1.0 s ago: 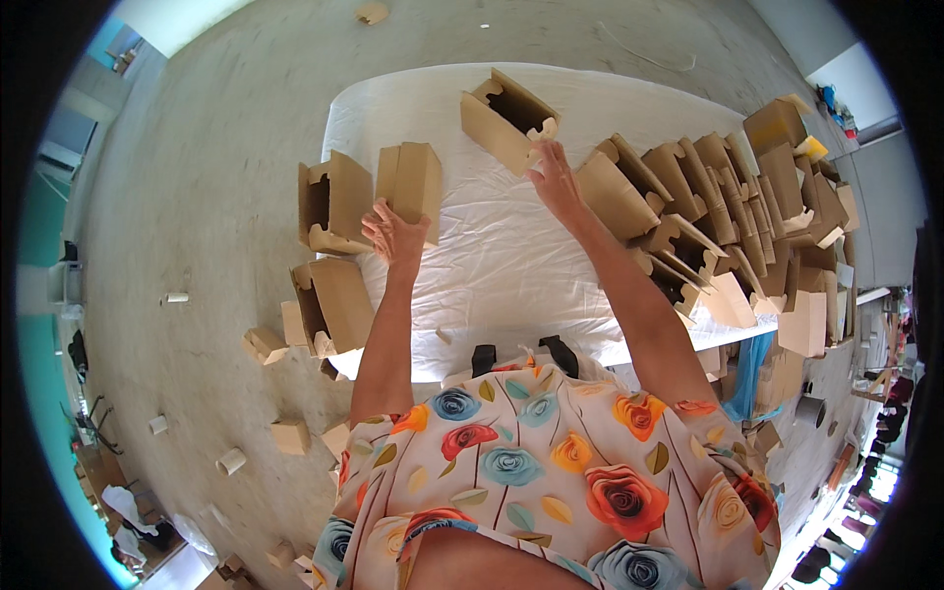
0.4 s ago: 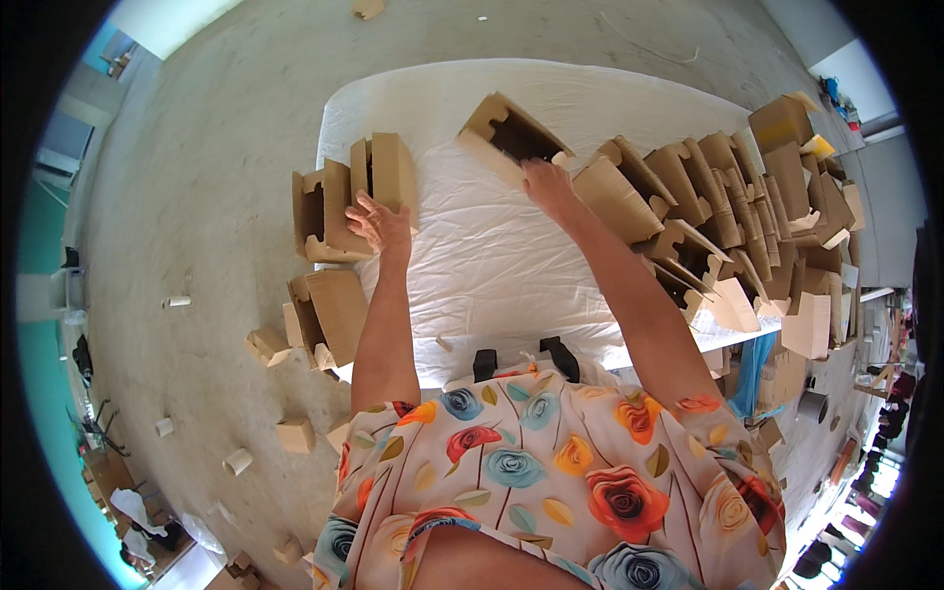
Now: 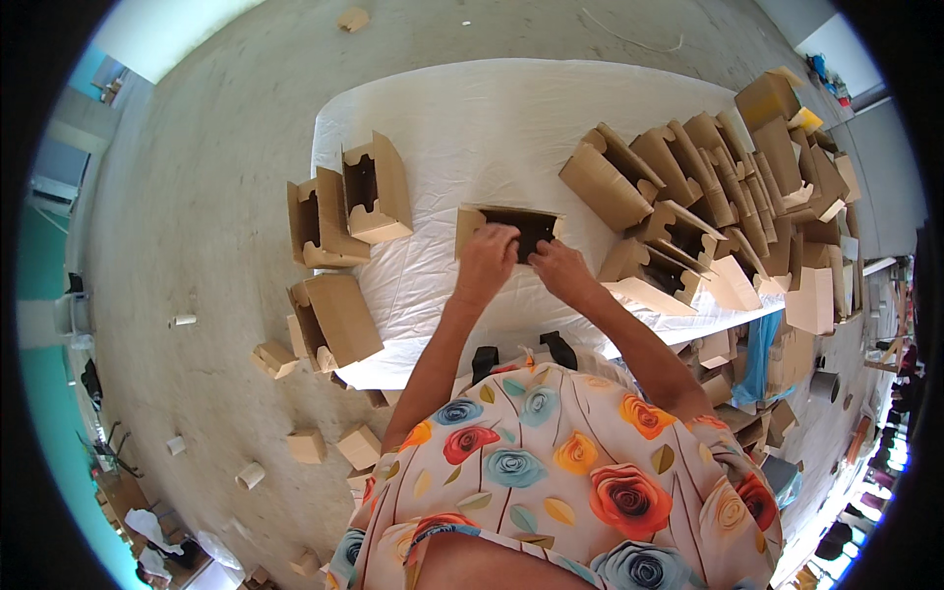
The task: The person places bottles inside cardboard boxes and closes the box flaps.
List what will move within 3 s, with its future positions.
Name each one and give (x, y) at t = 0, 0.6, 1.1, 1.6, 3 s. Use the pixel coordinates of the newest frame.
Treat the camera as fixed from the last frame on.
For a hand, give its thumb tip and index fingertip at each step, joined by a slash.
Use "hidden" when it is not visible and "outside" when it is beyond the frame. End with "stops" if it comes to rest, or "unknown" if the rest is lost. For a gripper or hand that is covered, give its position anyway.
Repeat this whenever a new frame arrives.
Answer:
left hand: (507, 245)/(506, 231) (487, 288)/(464, 240) (494, 280)/(455, 238) (503, 287)/(459, 246) (498, 280)/(482, 261)
right hand: (539, 267)/(536, 264) (545, 290)/(559, 244) (618, 212)/(623, 194) (598, 174)/(598, 158) (518, 265)/(512, 225)

